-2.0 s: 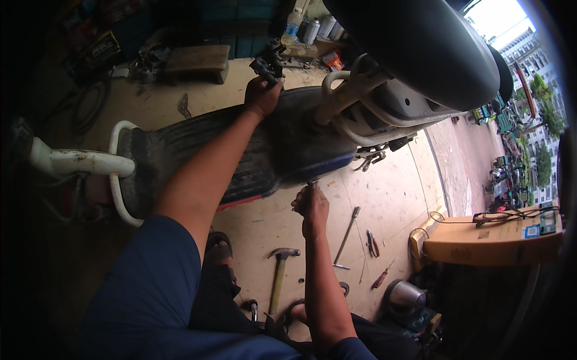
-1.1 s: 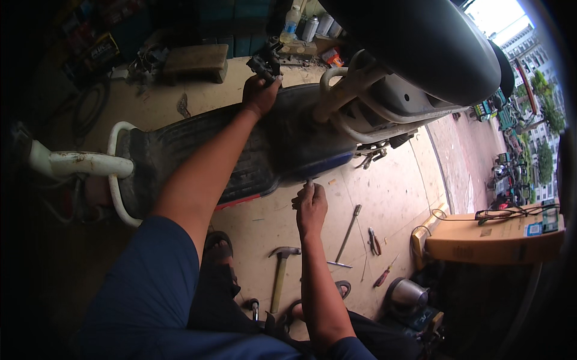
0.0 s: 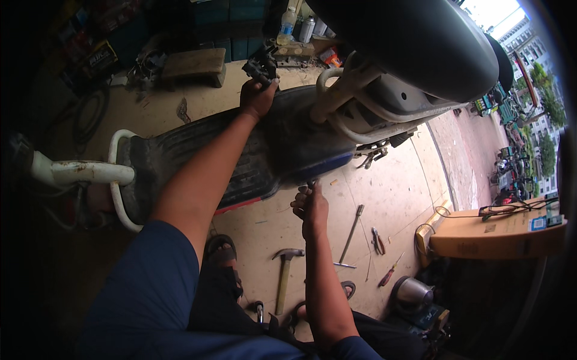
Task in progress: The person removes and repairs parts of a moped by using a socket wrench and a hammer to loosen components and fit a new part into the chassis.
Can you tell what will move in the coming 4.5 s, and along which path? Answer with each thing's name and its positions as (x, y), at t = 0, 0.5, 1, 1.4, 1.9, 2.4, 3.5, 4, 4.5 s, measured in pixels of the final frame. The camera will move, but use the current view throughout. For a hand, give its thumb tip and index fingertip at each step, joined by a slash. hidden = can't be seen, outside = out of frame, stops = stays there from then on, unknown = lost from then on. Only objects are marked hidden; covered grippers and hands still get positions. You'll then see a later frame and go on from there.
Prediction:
claw hammer with wooden handle: (285, 275) (285, 275) (285, 275) (285, 275) (285, 275) (283, 267) (382, 318) (384, 261) (409, 295)
T-handle socket wrench: (351, 236) (351, 236) (351, 236) (351, 236) (352, 237) (296, 262) (387, 301) (397, 249) (423, 281)
loose black crank arm with pedal: (260, 68) (261, 70) (263, 69) (251, 71) (233, 66) (217, 34) (324, 268) (343, 251) (377, 271)
left hand: (277, 80)/(274, 85) (280, 81)/(276, 85) (279, 81)/(275, 85) (273, 76)/(268, 82) (252, 64)/(251, 73) (265, 34)/(262, 59) (337, 257)/(339, 264) (335, 254)/(332, 264) (327, 302)/(319, 297)
right hand: (318, 182)/(303, 193) (316, 183)/(306, 190) (316, 182)/(305, 191) (312, 236)/(315, 239) (340, 256)/(347, 252) (276, 279)/(284, 277) (343, 308)/(336, 302) (351, 280)/(340, 282) (378, 294)/(373, 297)

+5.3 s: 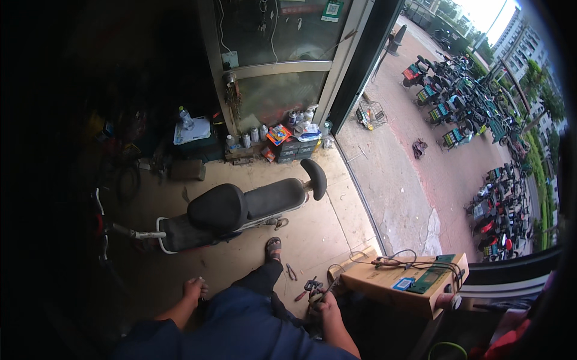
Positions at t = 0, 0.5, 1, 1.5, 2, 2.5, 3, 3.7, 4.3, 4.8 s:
claw hammer with wooden handle: (328, 291) (379, 229) (381, 171) (366, 153) (334, 157) (283, 173) (242, 201) (245, 208) (237, 210) (237, 210)
T-handle socket wrench: (333, 285) (383, 223) (380, 169) (363, 150) (327, 153) (265, 171) (235, 202) (236, 216) (233, 208) (231, 207)
loose black crank arm with pedal: (314, 288) (369, 227) (372, 176) (354, 159) (326, 162) (267, 183) (237, 208) (241, 217) (244, 213) (244, 213)
left hand: (202, 278)/(205, 281) (302, 193)/(307, 202) (307, 180)/(311, 183) (314, 197)/(316, 199) (329, 278)/(329, 283) (307, 265)/(310, 269) (256, 213)/(257, 214) (243, 223)/(244, 222) (230, 235)/(230, 236) (228, 241)/(225, 240)
right hand: (319, 289)/(316, 288) (373, 226)/(374, 226) (379, 173)/(379, 176) (364, 154)/(365, 165) (329, 160)/(330, 158) (276, 180)/(277, 179) (248, 202)/(247, 199) (248, 212)/(244, 211) (243, 204)/(240, 203) (229, 213)/(224, 213)

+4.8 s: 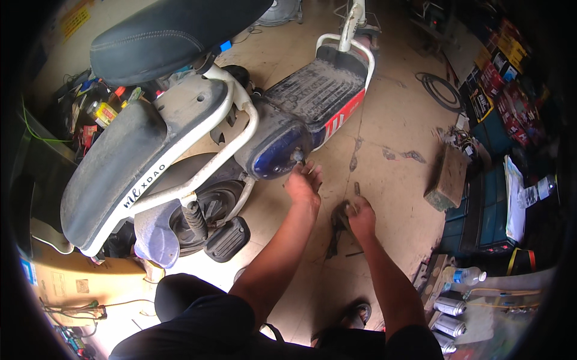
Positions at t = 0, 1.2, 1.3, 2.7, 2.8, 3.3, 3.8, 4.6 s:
T-handle socket wrench: (360, 214) hidden hidden (356, 237) stops
dusty grey crank arm with pedal: (305, 168) (322, 154) (321, 154) (317, 171) (317, 176) (312, 180) stops
left hand: (297, 165)/(304, 163) (301, 162)/(306, 155) (300, 163)/(306, 156) (312, 175)/(313, 167) (317, 180)/(318, 172) (259, 279)/(272, 265) (84, 259)/(96, 260) (196, 205)/(197, 205)
right hand: (350, 207)/(356, 199) (339, 152)/(342, 149) (337, 152)/(340, 150) (324, 173)/(321, 170) (329, 171)/(328, 172) (307, 87)/(307, 85) (280, 35)/(283, 21) (149, 57)/(163, 40)

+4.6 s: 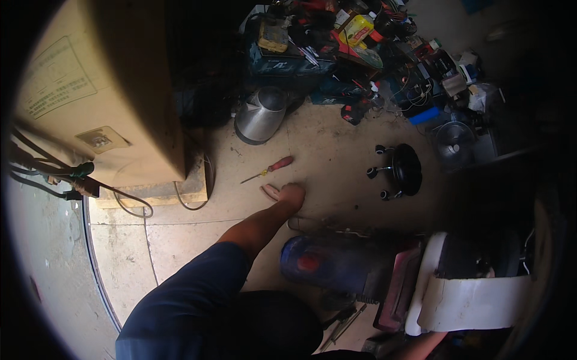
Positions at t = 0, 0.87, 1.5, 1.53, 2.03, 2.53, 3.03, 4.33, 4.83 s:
dusty grey crank arm with pedal: (377, 296) (377, 296) (377, 296) (377, 296) (377, 296) (375, 290) (368, 285) stops
thin metal rod: hidden hidden (288, 313) (318, 328) (448, 331) (414, 305) (409, 303) (401, 304) (404, 298)
left hand: (298, 197)/(297, 195) (295, 192)/(291, 183) (266, 322)/(275, 326) (296, 336)/(306, 341) (441, 326)/(441, 327) (381, 293)/(373, 282) (378, 286)/(371, 285) (381, 291)/(367, 293) (382, 291)/(366, 294)
right hand: (491, 283)/(493, 274) (478, 283)/(479, 274) (449, 324)/(462, 313) (439, 334)/(453, 322) (448, 336)/(447, 330) (414, 304)/(413, 303) (412, 307)/(409, 303) (403, 309)/(403, 305) (407, 307)/(407, 305)

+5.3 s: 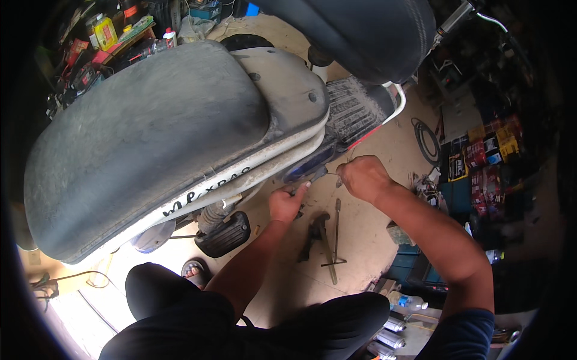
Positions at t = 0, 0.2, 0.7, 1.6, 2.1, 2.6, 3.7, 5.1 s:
T-handle socket wrench: (336, 233) (336, 233) (336, 233) (336, 233) (336, 233) (336, 233) (353, 230) (342, 216)
dusty grey crank arm with pedal: (300, 189) (301, 189) (302, 186) (303, 187) (300, 194) (301, 204) (311, 197) (312, 206)
left hand: (306, 186)/(294, 201) (307, 187)/(296, 202) (305, 187)/(296, 199) (309, 186)/(297, 199) (306, 185)/(294, 199) (305, 184)/(292, 200) (300, 188)/(301, 183) (303, 190)/(297, 195)
right hand: (348, 176)/(347, 176) (352, 182)/(350, 180) (345, 171)/(345, 174) (352, 175)/(352, 177) (335, 162)/(339, 163) (348, 211)/(350, 209) (367, 238)/(355, 235) (355, 245)/(347, 239)

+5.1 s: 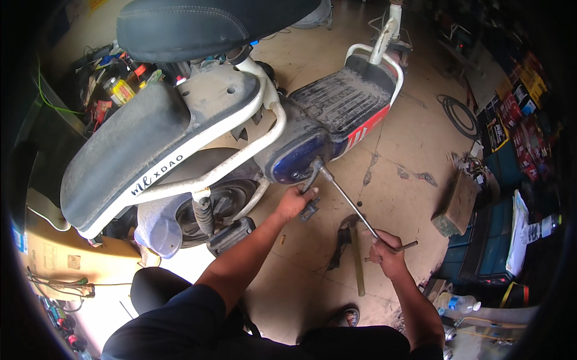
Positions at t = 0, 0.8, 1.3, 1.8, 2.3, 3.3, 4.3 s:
claw hammer with wooden handle: (355, 249) (355, 249) (355, 249) (352, 251) (325, 225) (287, 202) (273, 220)
T-handle socket wrench: (356, 210) (356, 206) (355, 201) (360, 201) (362, 199) (367, 196) (354, 195)
dusty grey crank arm with pedal: (307, 200) (307, 196) (305, 204) (305, 204) (305, 204) (295, 202) (290, 203)
left hand: (317, 190)/(314, 197) (317, 174)/(316, 186) (333, 242)/(333, 237) (355, 276)/(356, 274) (329, 225)/(334, 217) (300, 200)/(296, 188) (385, 229)/(382, 211)
right hand: (375, 241)/(366, 235) (379, 240)/(372, 240) (381, 232)/(375, 231) (386, 229)/(381, 229) (394, 222)/(387, 224) (399, 217)/(401, 223) (394, 220)/(396, 229)

